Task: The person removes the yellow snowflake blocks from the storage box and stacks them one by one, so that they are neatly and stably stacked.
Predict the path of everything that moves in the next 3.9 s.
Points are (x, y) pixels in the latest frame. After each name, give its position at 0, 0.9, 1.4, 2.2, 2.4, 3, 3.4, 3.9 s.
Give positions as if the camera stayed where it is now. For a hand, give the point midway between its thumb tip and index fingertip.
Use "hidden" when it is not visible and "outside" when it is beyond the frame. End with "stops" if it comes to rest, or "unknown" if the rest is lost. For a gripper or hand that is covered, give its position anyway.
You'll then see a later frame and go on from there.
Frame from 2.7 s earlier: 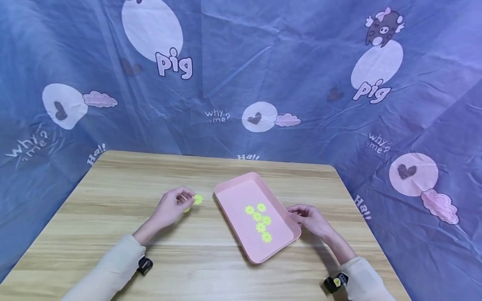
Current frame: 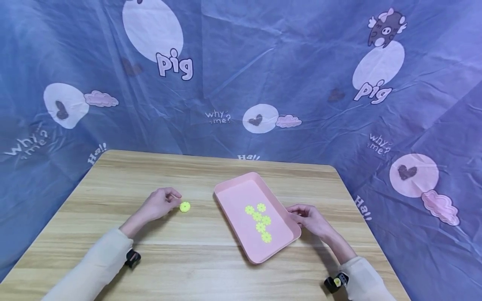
left hand: (183, 202) (210, 198) (229, 201) (247, 207) (250, 209) (255, 213) stops

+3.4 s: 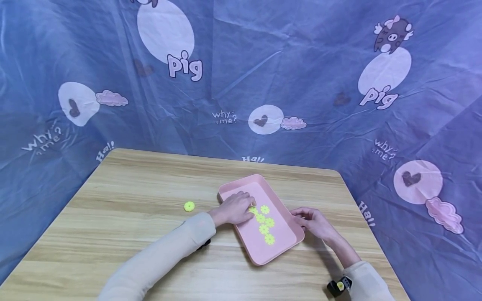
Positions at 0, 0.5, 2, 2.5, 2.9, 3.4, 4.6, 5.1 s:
yellow snowflake block: (253, 211) (253, 211) (249, 208) (248, 207) (241, 200) (228, 195) (193, 199) (191, 197)
left hand: (258, 213) (258, 213) (252, 209) (250, 209) (245, 202) (231, 197) (192, 200) (190, 199)

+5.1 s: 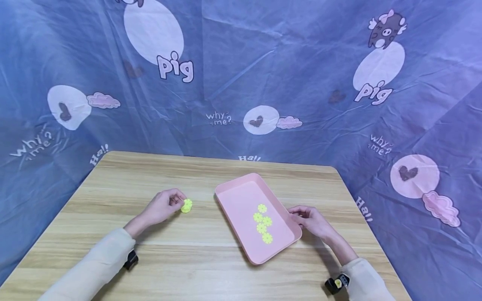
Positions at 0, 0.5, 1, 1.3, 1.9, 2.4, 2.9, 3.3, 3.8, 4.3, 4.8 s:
left hand: (187, 204) (185, 206) (185, 207) (185, 207) (185, 202) (193, 199) (214, 200) (230, 205) (248, 210) (257, 214) (259, 216)

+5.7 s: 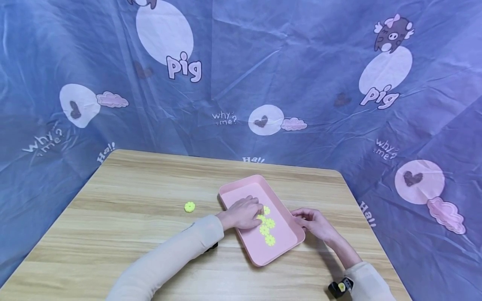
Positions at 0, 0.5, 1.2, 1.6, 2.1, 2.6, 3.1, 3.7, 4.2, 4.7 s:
yellow snowflake block: (261, 218) (260, 218) (258, 219) (254, 216) (249, 210) (240, 208) (223, 211) (197, 206) (190, 203) (189, 203)
left hand: (266, 221) (265, 221) (260, 220) (255, 217) (250, 211) (241, 210) (223, 213) (197, 208) (189, 205) (189, 205)

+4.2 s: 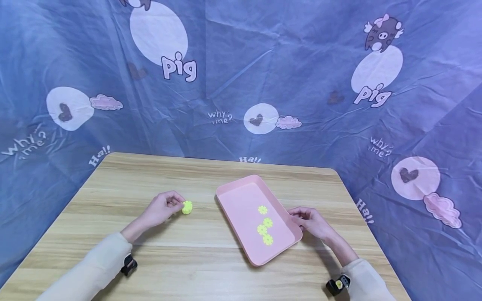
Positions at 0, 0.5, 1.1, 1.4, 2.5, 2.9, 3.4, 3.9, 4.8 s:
left hand: (186, 207) (186, 207) (186, 208) (186, 209) (187, 207) (196, 198) (223, 202) (244, 213) (264, 229)

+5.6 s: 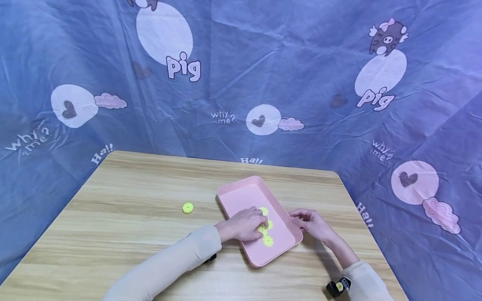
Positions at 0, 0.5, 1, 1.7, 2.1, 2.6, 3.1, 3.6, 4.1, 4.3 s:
yellow snowflake block: (263, 230) (262, 229) (257, 227) (254, 226) (252, 222) (245, 215) (238, 210) (217, 205) (200, 201) (195, 200)
left hand: (269, 235) (268, 236) (264, 233) (255, 226) (254, 224) (247, 215) (239, 211) (217, 205) (199, 201) (194, 201)

